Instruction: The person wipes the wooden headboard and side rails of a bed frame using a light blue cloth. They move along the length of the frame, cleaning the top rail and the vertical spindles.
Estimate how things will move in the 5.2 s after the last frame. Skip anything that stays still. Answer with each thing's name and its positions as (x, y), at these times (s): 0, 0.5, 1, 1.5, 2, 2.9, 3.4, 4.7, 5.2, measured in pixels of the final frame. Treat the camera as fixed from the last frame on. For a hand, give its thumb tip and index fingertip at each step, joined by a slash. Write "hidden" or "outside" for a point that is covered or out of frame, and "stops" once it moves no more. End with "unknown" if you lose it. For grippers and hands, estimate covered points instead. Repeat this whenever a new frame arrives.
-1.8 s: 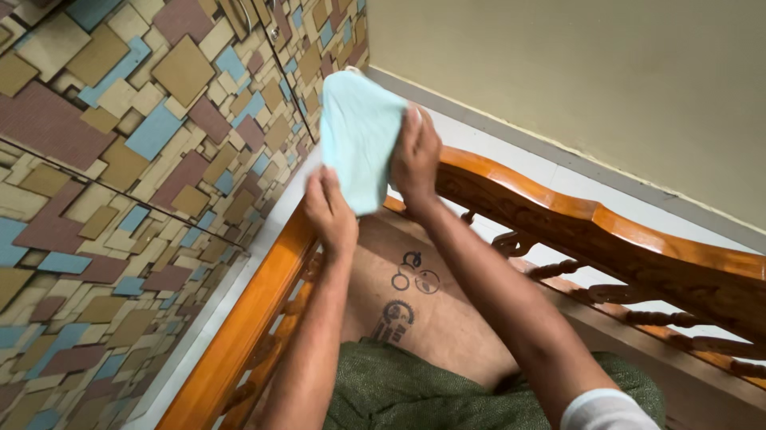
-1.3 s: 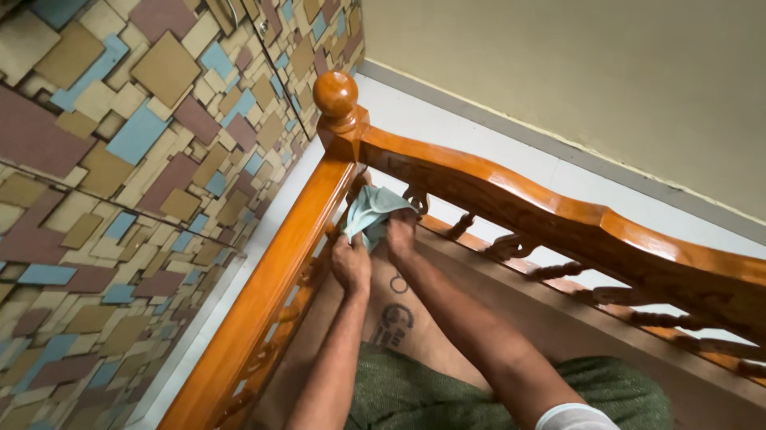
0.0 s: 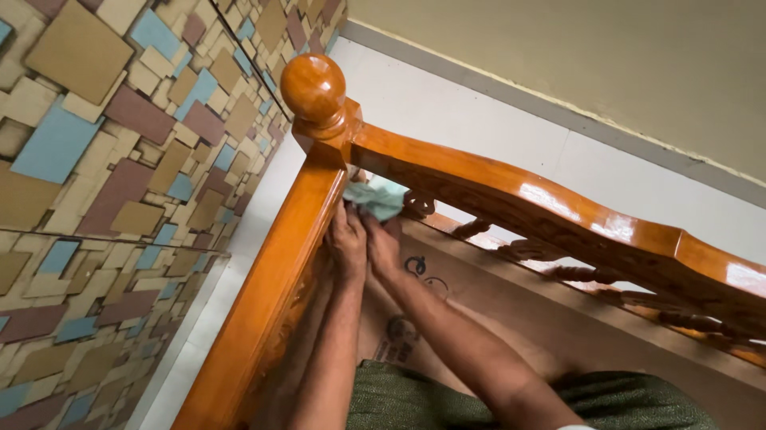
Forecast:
light blue cloth: (376, 198) (356, 187) (355, 196) (473, 190) (408, 123) (430, 91) (468, 92) (578, 139) (547, 146)
left hand: (349, 209)/(339, 194) (339, 173)/(332, 162) (341, 192)/(325, 184) (376, 223)/(386, 204) (341, 190)/(342, 184) (342, 63)/(339, 65) (413, 95)/(429, 31) (583, 142)/(597, 101) (534, 126)/(562, 107)
right hand: (370, 211)/(360, 216) (362, 155)/(354, 155) (378, 182)/(373, 188) (528, 234)/(505, 181) (365, 86)/(413, 33) (557, 34)/(549, 50) (472, 120)/(508, 51) (610, 154)/(636, 133) (550, 150)/(585, 102)

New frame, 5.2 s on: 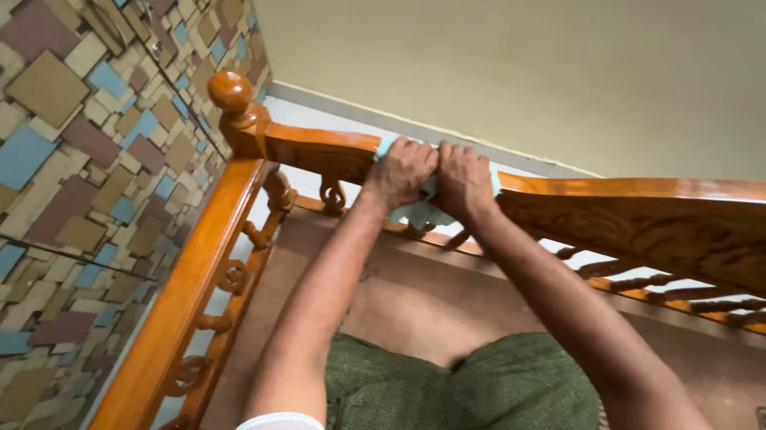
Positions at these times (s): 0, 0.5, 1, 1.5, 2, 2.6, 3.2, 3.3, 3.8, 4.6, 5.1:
light blue cloth: (429, 186) (314, 175) (314, 154) (449, 187) (463, 204) (320, 163) (321, 164) (358, 170) (512, 208) (346, 164) (338, 170)
left hand: (417, 173)/(431, 157) (318, 170)/(309, 137) (324, 157)/(313, 129) (454, 188)/(462, 158) (469, 192)/(483, 171) (317, 161)/(306, 127) (346, 169)/(326, 132) (379, 178)/(361, 138) (516, 202)/(533, 177) (345, 159)/(331, 139) (356, 184)/(341, 143)
right hand: (433, 189)/(447, 152) (312, 148)/(320, 123) (322, 143)/(326, 134) (488, 194)/(497, 173) (468, 216)/(503, 155) (315, 147)/(318, 123) (339, 160)/(339, 142) (378, 164)/(375, 146) (551, 202)/(557, 185) (370, 170)/(378, 145) (353, 166)/(352, 150)

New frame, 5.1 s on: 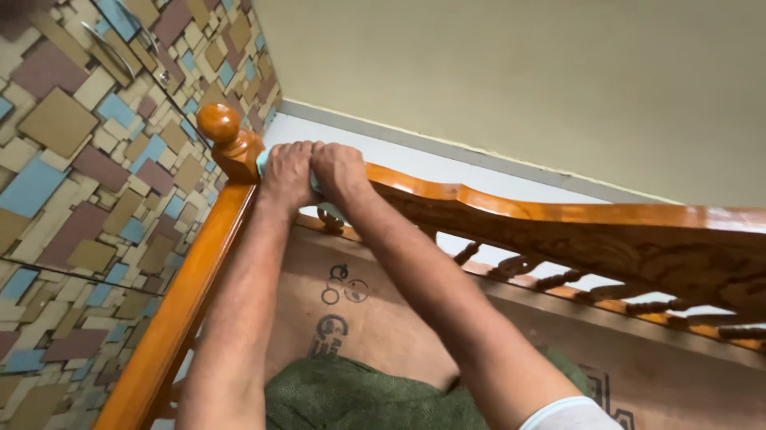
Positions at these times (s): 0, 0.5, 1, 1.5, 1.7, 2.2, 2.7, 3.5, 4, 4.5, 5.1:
light blue cloth: (311, 177) (475, 209) (408, 185) (371, 195) (378, 208) (450, 216) (429, 190) (601, 205) (528, 207) (428, 195) (563, 186)
left hand: (330, 190)/(313, 149) (506, 217)/(502, 173) (424, 179)/(428, 155) (386, 200)/(380, 170) (393, 196)/(400, 181) (466, 202)/(484, 177) (453, 199)/(452, 156) (643, 221)/(662, 152) (522, 205)/(527, 177) (435, 190)/(442, 166) (624, 209)/(633, 124)
right hand: (326, 172)/(324, 157) (518, 196)/(523, 183) (446, 171)/(447, 168) (386, 225)/(395, 194) (406, 226)/(417, 197) (498, 201)/(506, 189) (462, 175)/(464, 168) (654, 225)/(683, 164) (547, 217)/(568, 180) (446, 213)/(463, 175) (634, 161)/(643, 145)

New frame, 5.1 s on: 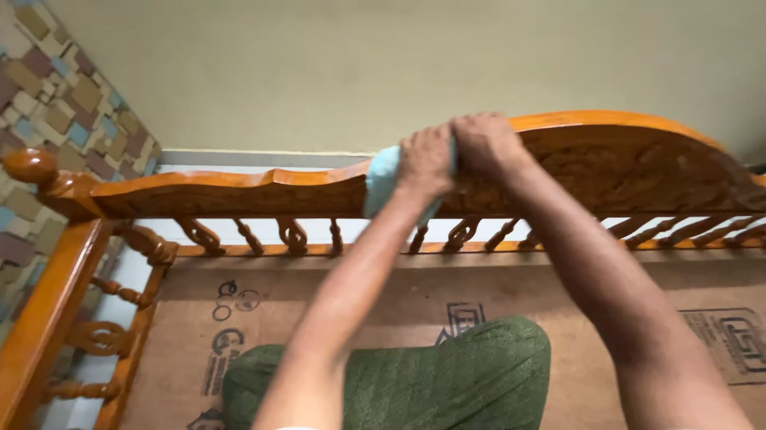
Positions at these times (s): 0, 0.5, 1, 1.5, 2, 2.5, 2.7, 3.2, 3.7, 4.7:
light blue cloth: (413, 179) (445, 179) (271, 213) (343, 195) (472, 180) (275, 191) (277, 195) (462, 174) (445, 182) (500, 172)
left hand: (465, 188)/(446, 117) (458, 197)/(457, 130) (272, 208)/(272, 186) (386, 195)/(354, 150) (504, 184)/(508, 125) (314, 193)/(310, 170) (287, 184)/(287, 164) (488, 169)/(489, 116) (455, 172)/(452, 114) (525, 180)/(531, 111)
right hand: (461, 147)/(463, 133) (465, 190)/(478, 146) (289, 196)/(291, 192) (366, 167)/(368, 160) (519, 164)/(523, 135) (325, 190)/(332, 173) (307, 182)/(310, 170) (503, 180)/(502, 129) (463, 181)/(473, 131) (545, 183)/(558, 125)

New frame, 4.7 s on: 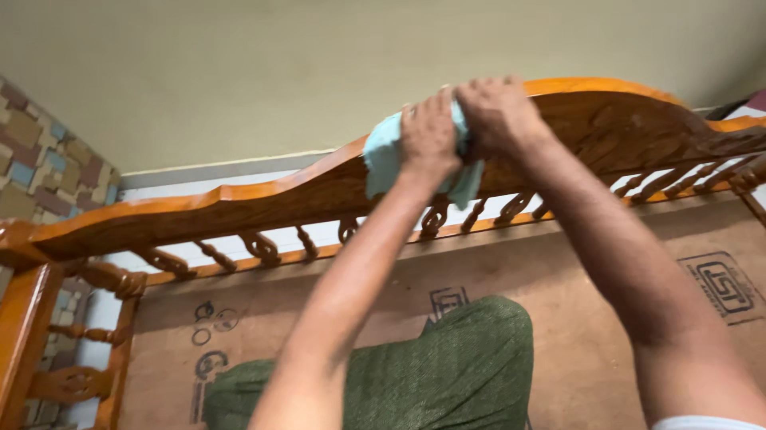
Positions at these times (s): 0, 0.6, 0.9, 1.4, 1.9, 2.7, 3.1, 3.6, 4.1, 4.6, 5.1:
light blue cloth: (425, 153) (416, 168) (308, 206) (197, 289) (164, 283) (190, 301) (176, 315) (153, 313) (135, 309) (184, 313) (217, 290)
left hand: (453, 157)/(443, 87) (401, 161)/(410, 125) (290, 210)/(300, 179) (167, 300)/(152, 285) (151, 282)/(160, 273) (180, 301)/(180, 286) (170, 308)/(179, 297) (140, 310)/(142, 295) (136, 314)/(130, 299) (180, 314)/(183, 304) (207, 294)/(202, 279)
right hand: (468, 157)/(469, 98) (430, 148)/(441, 105) (336, 189)/(314, 169) (187, 302)/(198, 295) (142, 296)/(152, 284) (193, 292)/(202, 290) (172, 306)/(191, 313) (168, 303)/(181, 310) (141, 303)/(143, 297) (204, 314)/(203, 315) (230, 294)/(227, 288)

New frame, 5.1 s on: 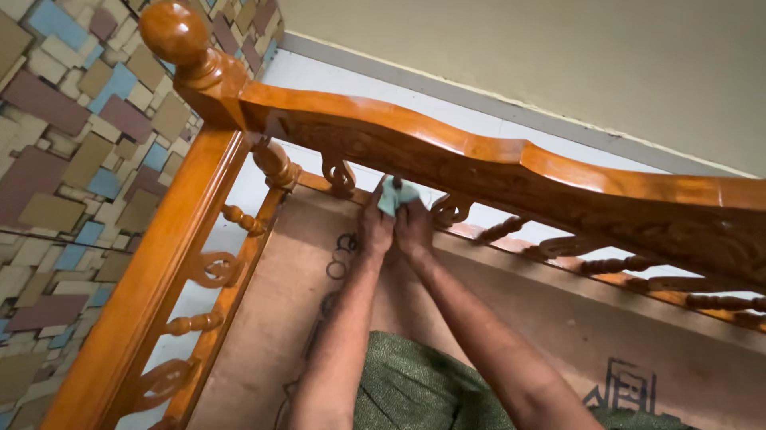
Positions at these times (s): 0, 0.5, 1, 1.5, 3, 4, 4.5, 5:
light blue cloth: (395, 197) (395, 213) (432, 180) (419, 209) (452, 209) (490, 223) (518, 229) (525, 213)
left hand: (389, 199)/(388, 180) (382, 222)/(379, 209) (420, 171)/(424, 157) (408, 200)/(413, 189) (439, 216)/(441, 207) (485, 216)/(489, 198) (498, 231)/(499, 221) (523, 213)/(524, 203)
right hand: (403, 207)/(400, 199) (408, 227)/(406, 222) (433, 188)/(438, 173) (425, 210)/(424, 214) (451, 227)/(451, 232) (502, 232)/(497, 225) (537, 238)/(531, 229) (538, 217)/(533, 206)

